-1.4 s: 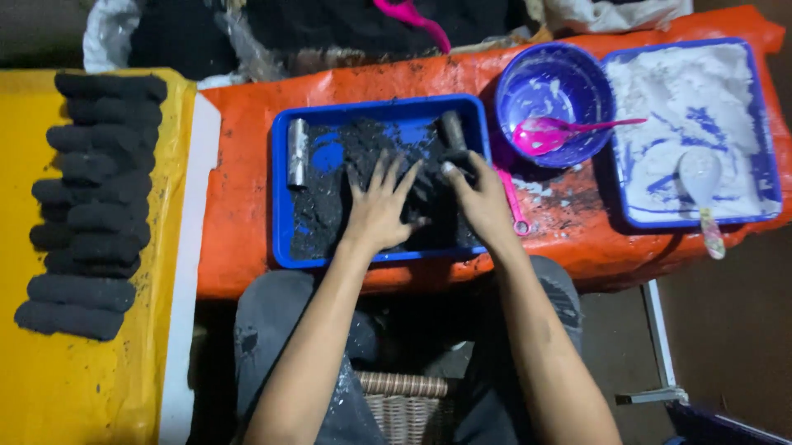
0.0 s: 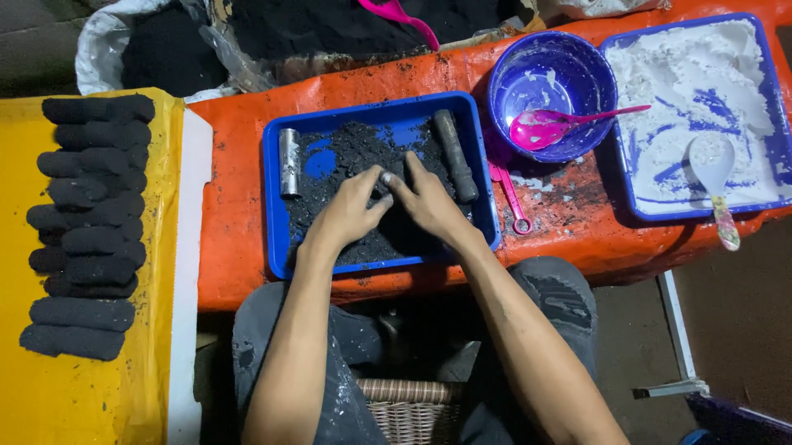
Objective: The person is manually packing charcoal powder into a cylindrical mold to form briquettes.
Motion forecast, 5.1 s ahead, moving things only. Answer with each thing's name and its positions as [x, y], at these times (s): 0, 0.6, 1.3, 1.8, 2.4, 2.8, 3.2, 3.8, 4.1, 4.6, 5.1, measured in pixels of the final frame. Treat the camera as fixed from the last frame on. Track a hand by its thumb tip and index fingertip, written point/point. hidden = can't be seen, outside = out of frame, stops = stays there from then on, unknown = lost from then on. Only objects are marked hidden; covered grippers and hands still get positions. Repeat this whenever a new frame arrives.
black charcoal powder mixture: [374, 192] [374, 190] [369, 193] [370, 190] [365, 193] [370, 190] [363, 193] [367, 190] [366, 190] [368, 187] [352, 183]
left hand: [393, 199]/[385, 171] [370, 180]/[365, 173] [335, 237]/[310, 229] [356, 220]/[338, 223] [339, 214]/[322, 202] [365, 238]/[357, 252] [361, 209]/[355, 207] [332, 183]/[321, 165] [330, 187]/[321, 169] [331, 181]/[320, 163] [340, 142]/[319, 140]
right hand: [388, 181]/[407, 156] [404, 168]/[406, 183] [436, 228]/[449, 220] [375, 216]/[398, 218] [418, 197]/[426, 184] [389, 232]/[404, 230] [366, 203]/[369, 205] [366, 256]/[337, 194] [365, 203]/[352, 191] [361, 201]/[349, 179] [331, 126]/[339, 137]

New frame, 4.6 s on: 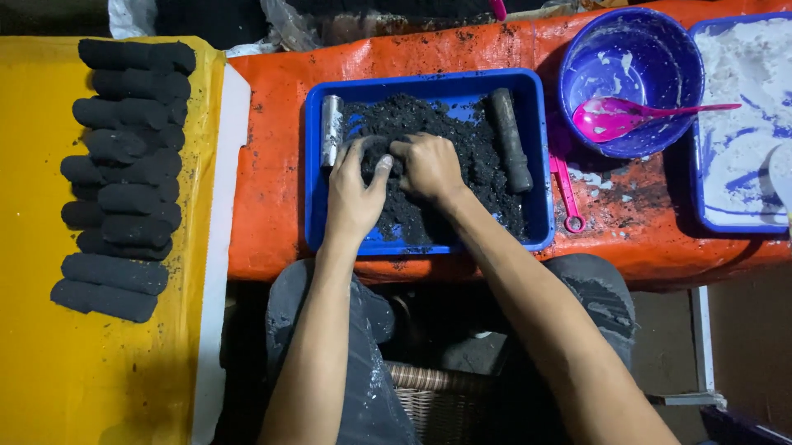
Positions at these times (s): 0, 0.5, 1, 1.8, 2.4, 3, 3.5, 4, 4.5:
left hand: [387, 157]/[376, 137] [409, 116]/[378, 110] [406, 120]/[394, 126] [417, 128]/[415, 113] [434, 132]/[442, 119] [414, 102]/[377, 104] [404, 129]/[413, 152] [421, 131]/[432, 136] [442, 133]/[424, 134]
right hand: [403, 180]/[393, 155] [414, 96]/[406, 109] [451, 130]/[449, 122] [439, 99]/[458, 117] [465, 107]/[454, 126] [442, 115]/[425, 126] [444, 127]/[440, 130] [436, 132]/[451, 111] [448, 123]/[452, 111]

